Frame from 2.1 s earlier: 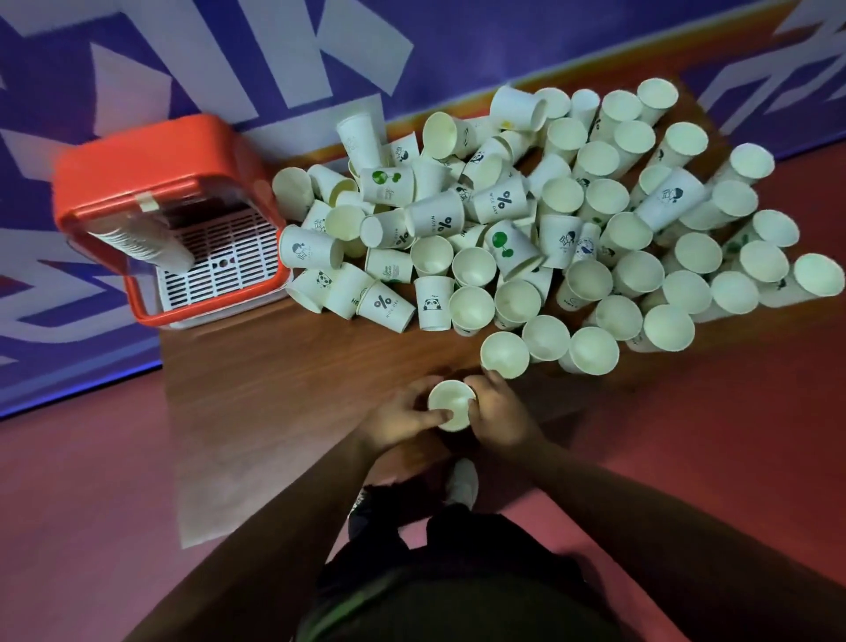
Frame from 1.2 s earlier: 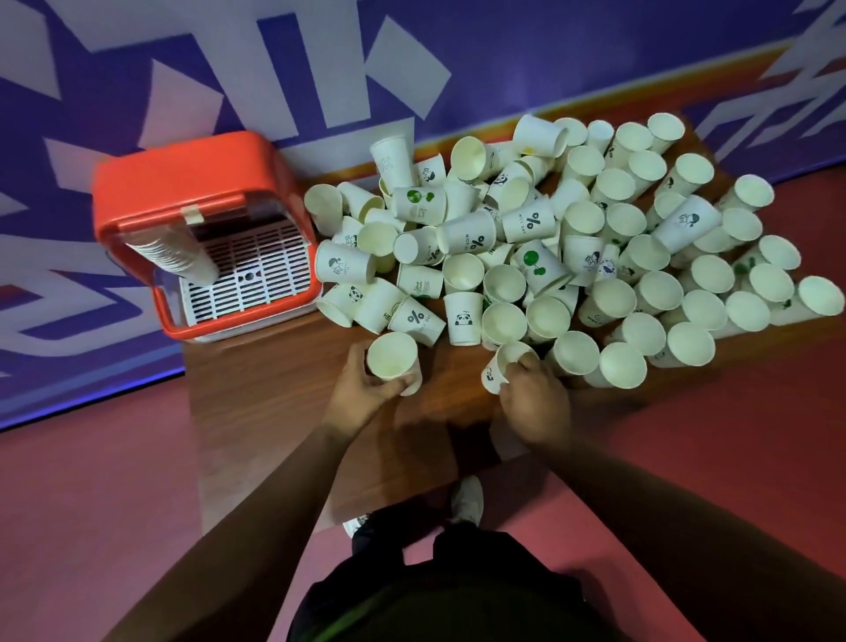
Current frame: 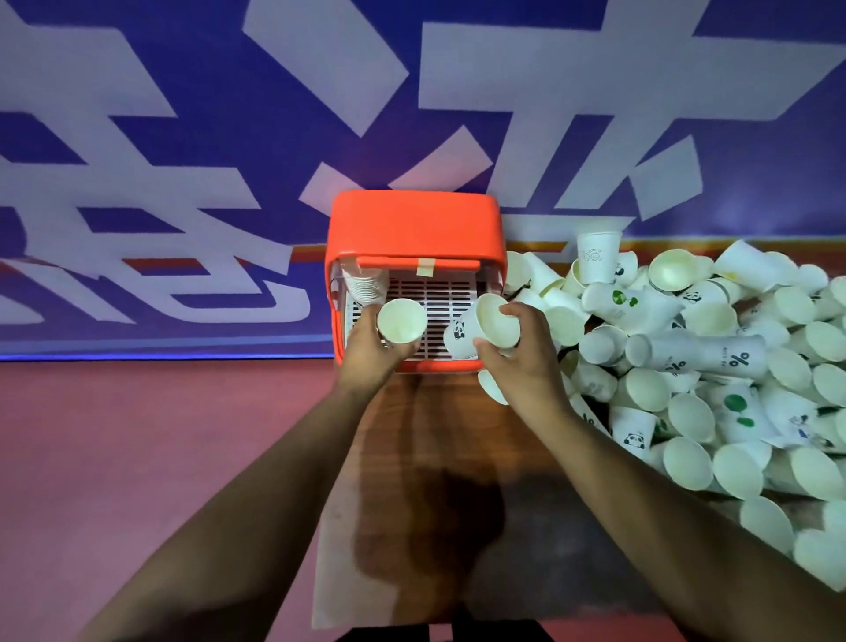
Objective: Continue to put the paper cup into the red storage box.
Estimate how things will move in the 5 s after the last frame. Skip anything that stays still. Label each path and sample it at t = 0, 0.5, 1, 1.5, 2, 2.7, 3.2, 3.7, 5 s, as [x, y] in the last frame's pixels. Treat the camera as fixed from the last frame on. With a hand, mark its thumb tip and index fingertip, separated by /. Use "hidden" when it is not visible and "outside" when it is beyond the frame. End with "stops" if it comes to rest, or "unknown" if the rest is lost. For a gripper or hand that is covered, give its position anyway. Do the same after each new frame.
paper cup with panda print: [481, 327] [471, 320] [431, 311] [413, 332] [409, 333] [424, 333] [424, 333] [424, 333] hidden
paper cup with cartoon print: [529, 342] [529, 342] [529, 342] [529, 342] [529, 342] [522, 339] [547, 369] [484, 348] [399, 340]
white paper cup: [563, 326] [563, 326] [563, 326] [563, 326] [563, 326] [563, 326] [563, 326] [553, 322] [425, 315]
left hand: [419, 343]/[390, 311] [422, 349]/[394, 309] [384, 319]/[380, 301] [398, 345]/[395, 318] [392, 347]/[384, 321] [517, 351]/[510, 361] [541, 343]/[524, 344] [495, 349]/[451, 322] [381, 332]/[377, 316]
right hand: [479, 340]/[499, 310] [469, 335]/[489, 304] [426, 334]/[447, 290] [409, 355]/[425, 303] [417, 354]/[429, 317] [521, 359]/[538, 323] [551, 379]/[550, 352] [569, 339]/[564, 339] [426, 334]/[445, 293]

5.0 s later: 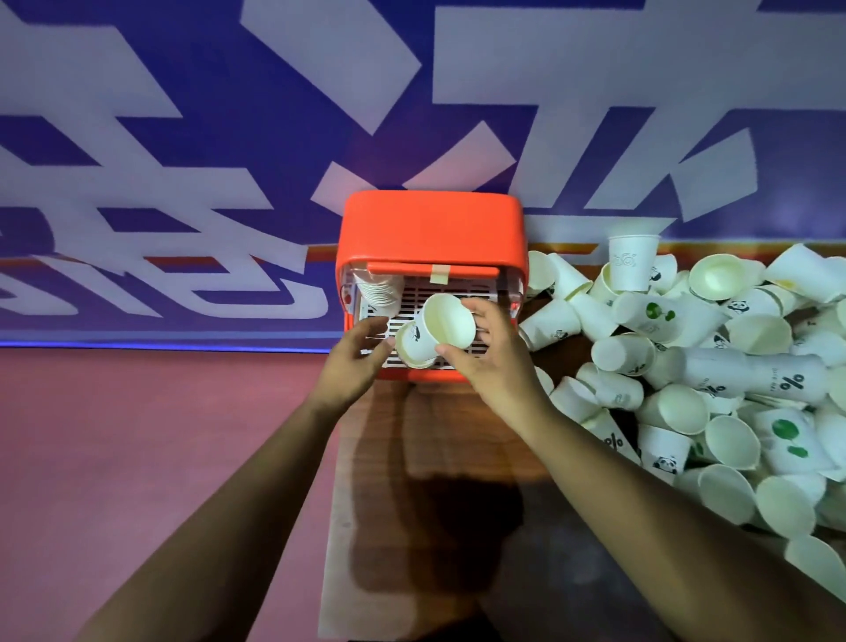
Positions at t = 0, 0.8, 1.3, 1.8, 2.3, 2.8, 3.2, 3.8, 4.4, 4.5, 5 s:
white paper cup: [438, 327] [426, 341] [428, 342] [428, 342] [428, 342] hidden hidden hidden hidden hidden hidden
paper cup with panda print: [528, 392] [528, 392] [528, 392] [524, 392] [521, 410] [431, 347] [427, 340] [414, 343] hidden hidden hidden
paper cup with percent sign: [609, 437] [609, 437] [601, 435] [593, 433] [596, 445] [566, 387] [511, 345] [441, 322] [434, 342] [436, 342] [441, 343]
left hand: [393, 341]/[389, 323] [410, 361]/[408, 328] [466, 421]/[460, 414] [530, 411]/[488, 390] [528, 427]/[492, 399] [441, 349]/[405, 320] [442, 359]/[414, 315] [400, 323]/[398, 303] [414, 353]/[414, 325] [417, 352]/[415, 325] [519, 406]/[526, 401]
right hand: [437, 348]/[459, 303] [422, 364]/[440, 315] [579, 406]/[590, 383] [584, 459]/[606, 410] [588, 466]/[605, 423] [560, 380]/[574, 345] [512, 341]/[526, 310] [434, 344]/[453, 298] [437, 367]/[449, 319] [440, 368]/[454, 319] [596, 413]/[606, 411]

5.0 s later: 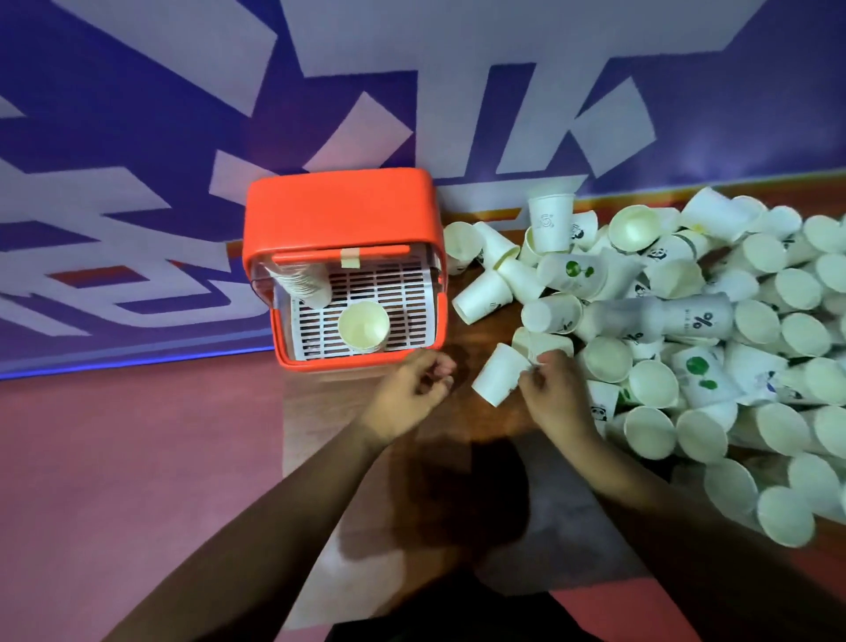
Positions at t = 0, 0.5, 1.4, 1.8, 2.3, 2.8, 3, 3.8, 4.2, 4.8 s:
white paper cup with line drawing: [501, 375] [504, 378] [390, 335] [340, 307] [365, 317] hidden hidden hidden hidden hidden
paper cup with green dots: [543, 345] [543, 345] [508, 371] [493, 366] [459, 363] [380, 309] [366, 309] [362, 324] stops
left hand: [448, 380]/[453, 373] [512, 367]/[504, 375] [413, 347]/[374, 314] [364, 328]/[321, 292] [375, 341]/[348, 297] [356, 322]/[350, 293] [354, 321]/[348, 283] [356, 347]/[337, 310] [412, 384]/[411, 379] [615, 398]/[591, 406]
right hand: [526, 375]/[536, 371] [524, 362]/[516, 369] [508, 391]/[519, 354] [488, 371]/[503, 338] [455, 362]/[470, 323] [377, 331]/[391, 281] [363, 334]/[377, 283] [367, 350]/[393, 297] [538, 400]/[549, 370] [636, 454]/[659, 415]

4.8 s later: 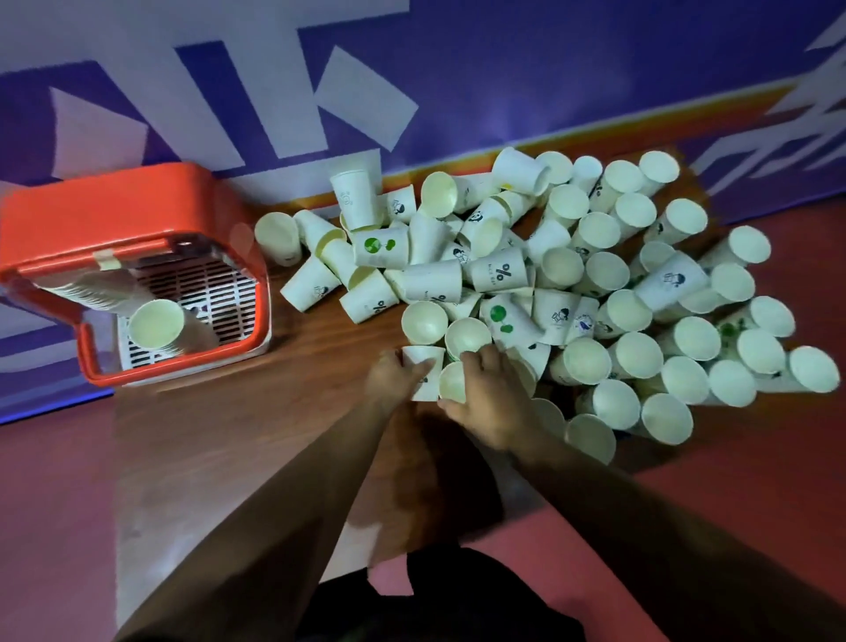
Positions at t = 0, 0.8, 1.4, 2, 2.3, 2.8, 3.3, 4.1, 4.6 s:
paper cup with panda print: [423, 372] [276, 363] [93, 321] [145, 322] [142, 330] hidden hidden hidden hidden
white paper cup: [457, 383] [376, 349] [192, 340] [188, 298] [143, 302] [151, 319] stops
paper cup with percent sign: [369, 297] [369, 297] [369, 297] [369, 297] [369, 297] [369, 297] [369, 297] [378, 289] [350, 313]
paper cup with green dots: [424, 323] [424, 323] [424, 323] [424, 323] [424, 323] [424, 323] [424, 323] [423, 325] [402, 328]
left hand: [433, 357]/[414, 370] [279, 353]/[268, 339] [123, 339]/[72, 303] [173, 347]/[140, 299] [160, 351]/[133, 305] [129, 332]/[136, 311] [116, 336]/[117, 324] [383, 313]/[362, 283] [351, 332]/[326, 309]
right hand: [442, 406]/[466, 366] [368, 368]/[392, 320] [176, 363]/[206, 304] [168, 313]/[204, 265] [127, 321]/[161, 268] [136, 340]/[156, 284] [171, 345]/[196, 305] [416, 350]/[422, 338] [407, 350]/[413, 344]

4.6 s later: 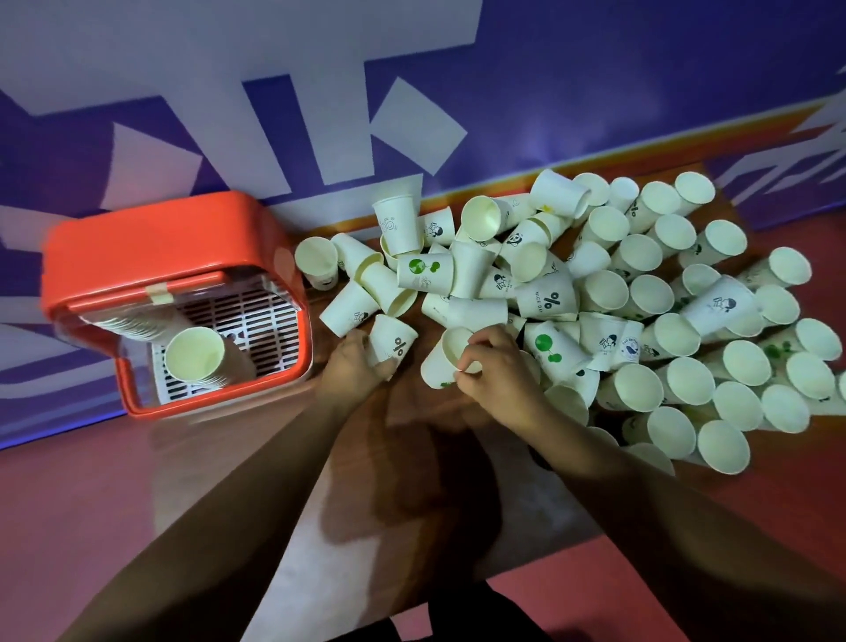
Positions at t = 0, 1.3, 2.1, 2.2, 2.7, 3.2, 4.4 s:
paper cup with percent sign: [390, 340] [196, 339] hidden hidden hidden hidden hidden
paper cup with green dots: [449, 357] [263, 323] [185, 345] [186, 346] [188, 350] stops
paper cup with percent sign: [476, 314] [476, 314] [476, 314] [476, 314] [476, 314] [476, 314] [428, 392]
left hand: [395, 361]/[367, 337] [213, 367]/[164, 323] [132, 346]/[173, 335] [136, 348]/[174, 336] [166, 354]/[180, 335] [233, 454]/[237, 460] [434, 455]/[419, 371]
right hand: [458, 381]/[465, 375] [263, 330]/[271, 315] [184, 373]/[191, 304] [183, 374]/[194, 306] [187, 378]/[207, 320] [338, 452]/[347, 431] [459, 391]/[445, 411]

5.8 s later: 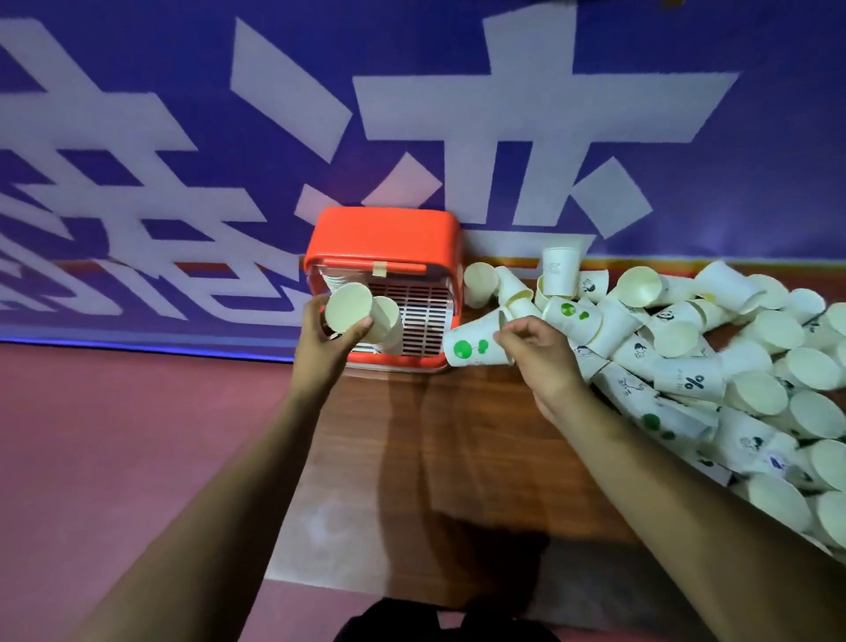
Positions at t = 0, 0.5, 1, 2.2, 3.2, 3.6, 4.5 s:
paper cup with percent sign: [350, 310] [378, 315] [372, 326] hidden hidden hidden hidden
paper cup with green dots: [477, 340] [449, 314] [387, 307] hidden hidden hidden hidden
paper cup with cartoon print: [492, 327] [492, 327] [492, 327] [492, 327] [492, 327] [492, 327] [501, 359]
paper cup with blue print: [587, 360] [587, 360] [587, 360] [587, 360] [587, 360] [587, 360] [566, 366]
left hand: [370, 320]/[341, 299] [390, 332]/[369, 298] [366, 338]/[362, 305] [371, 316]/[367, 303] [377, 335]/[380, 326] [465, 355]/[467, 344] [506, 374]/[484, 345]
right hand: [495, 334]/[498, 339] [453, 308]/[472, 294] [371, 318]/[391, 281] [382, 315]/[395, 304] [412, 338]/[423, 320] [558, 376]/[575, 358] [569, 386]/[595, 373]

